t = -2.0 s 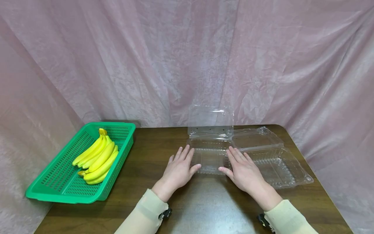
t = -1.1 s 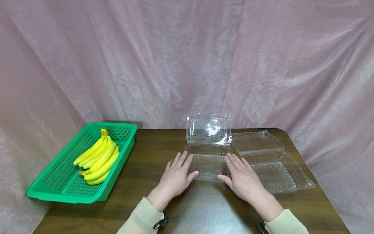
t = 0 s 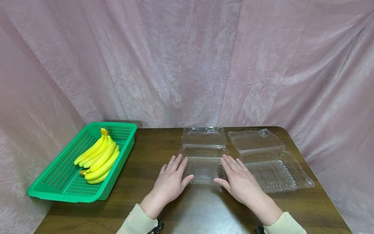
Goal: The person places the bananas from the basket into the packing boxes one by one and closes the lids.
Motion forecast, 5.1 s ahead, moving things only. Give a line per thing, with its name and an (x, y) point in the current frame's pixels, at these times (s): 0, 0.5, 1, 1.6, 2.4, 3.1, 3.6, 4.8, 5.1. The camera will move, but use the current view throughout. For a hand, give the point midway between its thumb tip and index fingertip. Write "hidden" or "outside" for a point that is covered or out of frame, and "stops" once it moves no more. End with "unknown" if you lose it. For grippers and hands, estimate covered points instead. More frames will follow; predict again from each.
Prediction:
clear plastic clamshell box: (203, 161) (200, 162) (196, 162) (194, 162) stops

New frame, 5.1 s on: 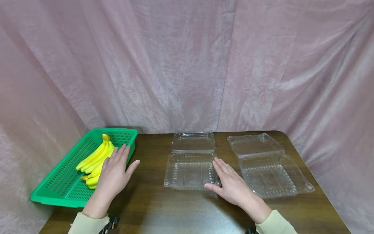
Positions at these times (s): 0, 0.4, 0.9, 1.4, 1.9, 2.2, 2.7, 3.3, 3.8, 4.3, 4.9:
yellow banana bunch: (98, 172) (98, 172) (98, 172) (98, 172) (98, 172) (98, 172) (98, 172) (109, 168) stops
left hand: (133, 154) (127, 153) (120, 153) (115, 153) (110, 154) (109, 155) (108, 157) (106, 157) (108, 161) stops

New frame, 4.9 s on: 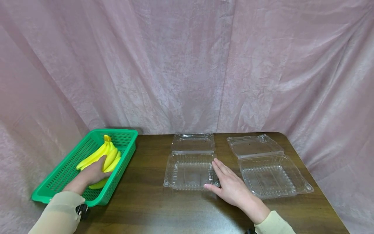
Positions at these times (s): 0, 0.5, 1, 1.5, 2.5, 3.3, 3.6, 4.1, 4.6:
yellow banana bunch: (108, 165) (107, 166) (107, 164) (106, 159) (111, 149) (126, 146) (132, 147) (145, 147) (154, 148)
left hand: (108, 163) (108, 163) (106, 159) (104, 155) (111, 148) (126, 146) (131, 147) (144, 148) (153, 149)

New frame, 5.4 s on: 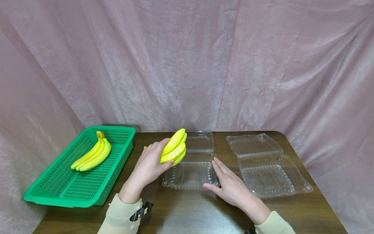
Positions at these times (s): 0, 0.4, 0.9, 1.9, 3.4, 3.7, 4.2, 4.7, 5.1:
yellow banana bunch: (171, 150) (178, 152) (188, 157) (195, 167) (195, 171) (195, 172) (194, 172) (191, 173) (191, 173)
left hand: (170, 151) (178, 153) (187, 159) (194, 167) (194, 172) (195, 171) (194, 168) (191, 164) (186, 159)

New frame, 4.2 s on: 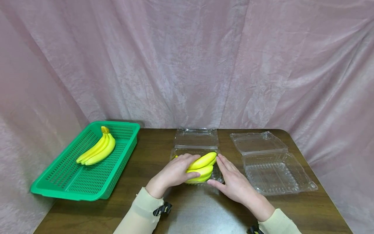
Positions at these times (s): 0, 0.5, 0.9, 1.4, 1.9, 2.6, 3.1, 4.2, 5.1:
left hand: (198, 165) (195, 161) (190, 156) (184, 149) (179, 144) (178, 141) (179, 142) (179, 142) (178, 139)
right hand: (211, 168) (211, 164) (211, 159) (213, 152) (214, 147) (212, 144) (212, 143) (212, 141) (214, 136)

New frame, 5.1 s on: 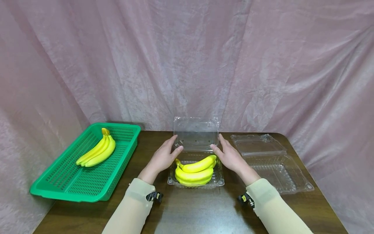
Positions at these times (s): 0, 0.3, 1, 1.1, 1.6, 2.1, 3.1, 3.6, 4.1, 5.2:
left hand: (178, 141) (178, 140) (175, 139) (175, 139) (172, 140) (172, 142) (171, 148) (171, 151) (171, 152) (172, 156)
right hand: (214, 138) (216, 137) (217, 140) (217, 140) (218, 142) (218, 145) (220, 150) (220, 152) (222, 154) (221, 160)

